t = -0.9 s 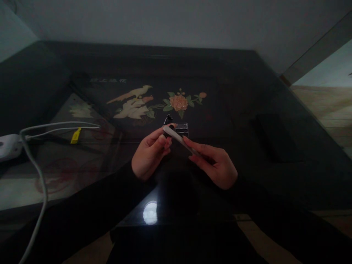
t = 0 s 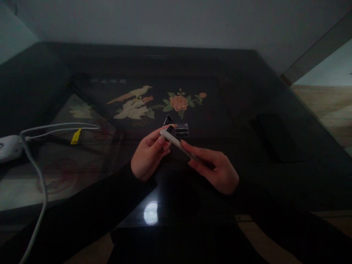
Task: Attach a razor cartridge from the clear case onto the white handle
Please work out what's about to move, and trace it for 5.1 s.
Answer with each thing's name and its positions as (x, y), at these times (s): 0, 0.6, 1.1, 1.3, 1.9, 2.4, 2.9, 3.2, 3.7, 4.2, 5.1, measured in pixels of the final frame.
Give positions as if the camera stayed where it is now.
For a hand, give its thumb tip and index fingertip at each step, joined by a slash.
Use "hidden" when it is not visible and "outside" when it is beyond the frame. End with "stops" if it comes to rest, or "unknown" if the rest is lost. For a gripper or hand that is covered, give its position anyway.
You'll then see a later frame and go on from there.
white toothbrush: (180, 146) (186, 136) (180, 146) (182, 143) (183, 140) (181, 143) (185, 136) (180, 146) (185, 137) (182, 140) (185, 137)
right hand: (189, 163)/(179, 143) (193, 153)/(185, 134) (189, 163)/(179, 143) (190, 159)/(180, 140) (191, 157)/(182, 138) (190, 160)/(180, 141) (192, 154)/(184, 134) (189, 163)/(179, 142) (192, 154)/(184, 135) (190, 158)/(181, 139) (192, 154)/(185, 135)

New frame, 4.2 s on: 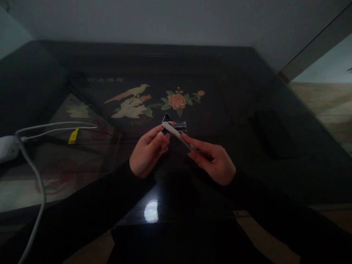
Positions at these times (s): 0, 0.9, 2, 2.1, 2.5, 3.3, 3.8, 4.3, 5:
left hand: (166, 133)/(173, 125) (167, 134)/(171, 130) (168, 134)/(173, 133) (168, 134)/(174, 129) (167, 133)/(175, 127) (167, 133)/(174, 126) (167, 134)/(175, 129) (167, 134)/(172, 131) (166, 135)/(175, 128)

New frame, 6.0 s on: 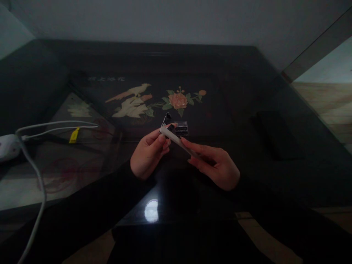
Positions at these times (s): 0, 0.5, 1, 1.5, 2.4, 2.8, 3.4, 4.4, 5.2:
white toothbrush: (180, 144) (185, 134) (181, 144) (185, 134) (182, 141) (186, 134) (180, 143) (183, 137) (185, 135)
left hand: (168, 133)/(176, 128) (167, 135)/(171, 138) (166, 135)/(175, 127) (167, 135)/(173, 137) (167, 134)/(176, 127) (166, 136)/(173, 134) (167, 133)/(176, 127) (168, 135)/(175, 128) (168, 136)/(173, 129)
right hand: (189, 161)/(179, 141) (192, 151)/(185, 132) (188, 162)/(179, 142) (192, 152)/(185, 132) (190, 158)/(180, 139) (193, 151)/(185, 132) (189, 160)/(178, 140) (191, 156)/(182, 137) (192, 151)/(184, 132)

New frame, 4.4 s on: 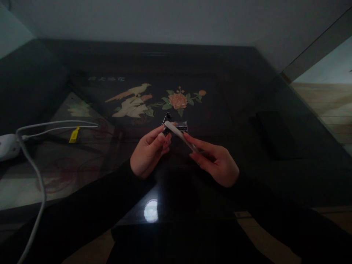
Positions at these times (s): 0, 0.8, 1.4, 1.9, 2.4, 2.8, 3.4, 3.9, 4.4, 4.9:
white toothbrush: (183, 137) (185, 134) (180, 143) (191, 127) (198, 119) (197, 119) (198, 128) stops
dark razor cartridge: (167, 131) (167, 130) (169, 128) (167, 126) (171, 132) (176, 135) (180, 138) (182, 142) (184, 135) (184, 128)
left hand: (168, 134)/(175, 127) (168, 135)/(173, 128) (167, 133)/(174, 127) (167, 131)/(171, 124) (175, 138)/(176, 128) (180, 142)/(180, 131) (184, 146)/(183, 133) (188, 153)/(185, 136) (187, 146)/(184, 130) (183, 137)/(183, 122)
right hand: (190, 155)/(181, 136) (192, 150)/(184, 132) (187, 160)/(177, 140) (196, 142)/(190, 123) (200, 127)/(200, 114) (196, 125)/(198, 113) (195, 131)/(197, 117) (193, 135)/(194, 119) (194, 129)/(194, 116) (188, 121)/(186, 125)

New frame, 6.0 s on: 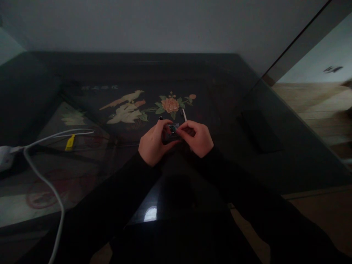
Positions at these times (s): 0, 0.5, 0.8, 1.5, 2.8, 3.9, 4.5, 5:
dark razor cartridge: (173, 130) (181, 125) (177, 131) (172, 130) hidden hidden hidden hidden
left hand: (176, 140)/(171, 123) (174, 137)/(172, 125) (173, 145)/(171, 130) (171, 144)/(169, 127) (171, 136)/(172, 133) (172, 138)/(172, 135) (173, 137)/(171, 136) (171, 131)/(170, 130)
right hand: (176, 130)/(178, 134) (183, 124)/(185, 127) (179, 130)/(181, 131) (172, 131)/(174, 132) (175, 143)/(176, 129) stops

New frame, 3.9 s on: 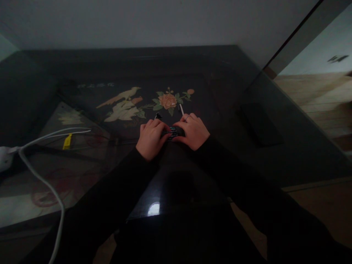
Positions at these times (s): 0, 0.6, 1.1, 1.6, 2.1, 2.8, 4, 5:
dark razor cartridge: (171, 131) (170, 132) (170, 128) (171, 123) (172, 126) (170, 124) (175, 119) (180, 113)
white razor handle with black head: (157, 117) (157, 117) (157, 117) (157, 117) (157, 117) hidden (158, 118) (171, 126)
left hand: (169, 134)/(169, 132) (170, 133)/(169, 133) (168, 126)/(166, 126) (171, 125)/(168, 126) (173, 124)/(174, 121) (167, 124)/(171, 115) (159, 125)/(159, 122) (177, 128)/(176, 125)
right hand: (173, 139)/(174, 128) (172, 139)/(174, 127) (172, 138)/(173, 127) (168, 128)/(166, 121) (174, 124)/(166, 123) (172, 125)/(169, 122) (176, 122)/(174, 118) (183, 116)/(178, 111)

